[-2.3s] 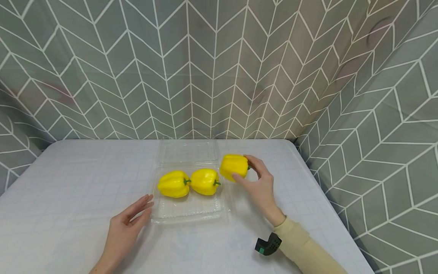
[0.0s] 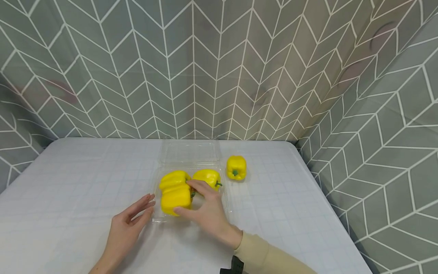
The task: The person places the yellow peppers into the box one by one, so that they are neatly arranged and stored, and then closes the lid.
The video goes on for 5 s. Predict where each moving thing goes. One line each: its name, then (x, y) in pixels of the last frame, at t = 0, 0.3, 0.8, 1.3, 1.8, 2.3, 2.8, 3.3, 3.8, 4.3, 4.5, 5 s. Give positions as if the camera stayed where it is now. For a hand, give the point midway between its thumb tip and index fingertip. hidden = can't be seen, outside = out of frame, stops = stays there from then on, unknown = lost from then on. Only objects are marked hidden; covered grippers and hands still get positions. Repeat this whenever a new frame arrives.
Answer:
right hand: (178, 197) (175, 197) (174, 201) (175, 203) (176, 203) (177, 203) (178, 202) (178, 203) (180, 203) (185, 201) (190, 198) (200, 192)

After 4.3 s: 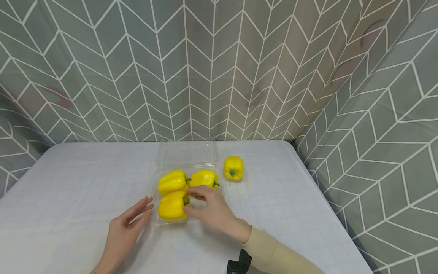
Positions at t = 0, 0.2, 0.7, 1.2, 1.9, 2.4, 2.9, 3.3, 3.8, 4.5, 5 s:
right hand: (182, 202) (187, 198) (196, 192) (203, 187) (219, 174) (231, 169) (237, 167) (241, 165) stops

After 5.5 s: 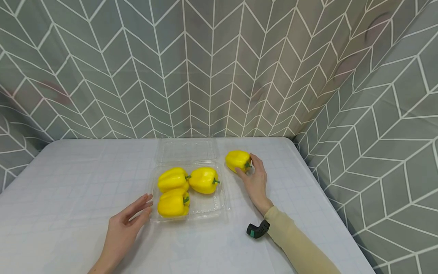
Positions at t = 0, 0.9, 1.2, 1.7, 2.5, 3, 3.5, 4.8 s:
yellow bell pepper: (237, 161) (238, 161) (238, 161) (237, 162) (236, 164) (232, 167) (228, 170) (225, 173)
right hand: (242, 162) (242, 162) (242, 162) (243, 163) (242, 166) (238, 169) (235, 172) (232, 174)

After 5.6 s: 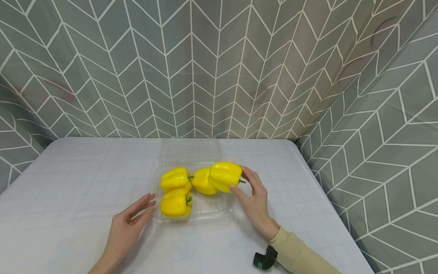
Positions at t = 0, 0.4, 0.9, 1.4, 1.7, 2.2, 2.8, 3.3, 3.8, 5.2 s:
yellow bell pepper: (225, 177) (224, 178) (222, 181) (218, 184) (215, 187) (211, 194) (209, 196) (208, 197) (207, 199) (208, 201)
right hand: (233, 178) (231, 179) (229, 182) (227, 185) (224, 188) (219, 194) (217, 196) (217, 197) (215, 201) (214, 205)

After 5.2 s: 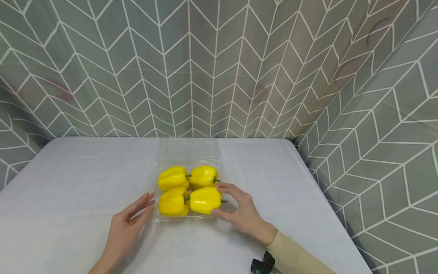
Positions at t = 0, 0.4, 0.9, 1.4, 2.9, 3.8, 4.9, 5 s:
left hand: (148, 202) (148, 202) (149, 202) (150, 203) (157, 172) (155, 167) stops
right hand: (212, 203) (212, 203) (210, 203) (213, 200) (225, 167) stops

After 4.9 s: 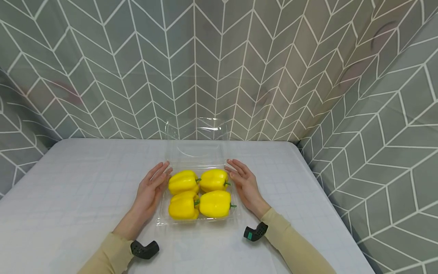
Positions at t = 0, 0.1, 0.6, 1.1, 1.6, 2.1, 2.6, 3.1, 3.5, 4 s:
left hand: (160, 169) (160, 169) (160, 168) (161, 171) (160, 173) (157, 175) (156, 191) (154, 204) (154, 209) (157, 209)
right hand: (230, 167) (230, 167) (230, 167) (230, 170) (230, 170) (232, 174) (235, 185) (237, 202) stops

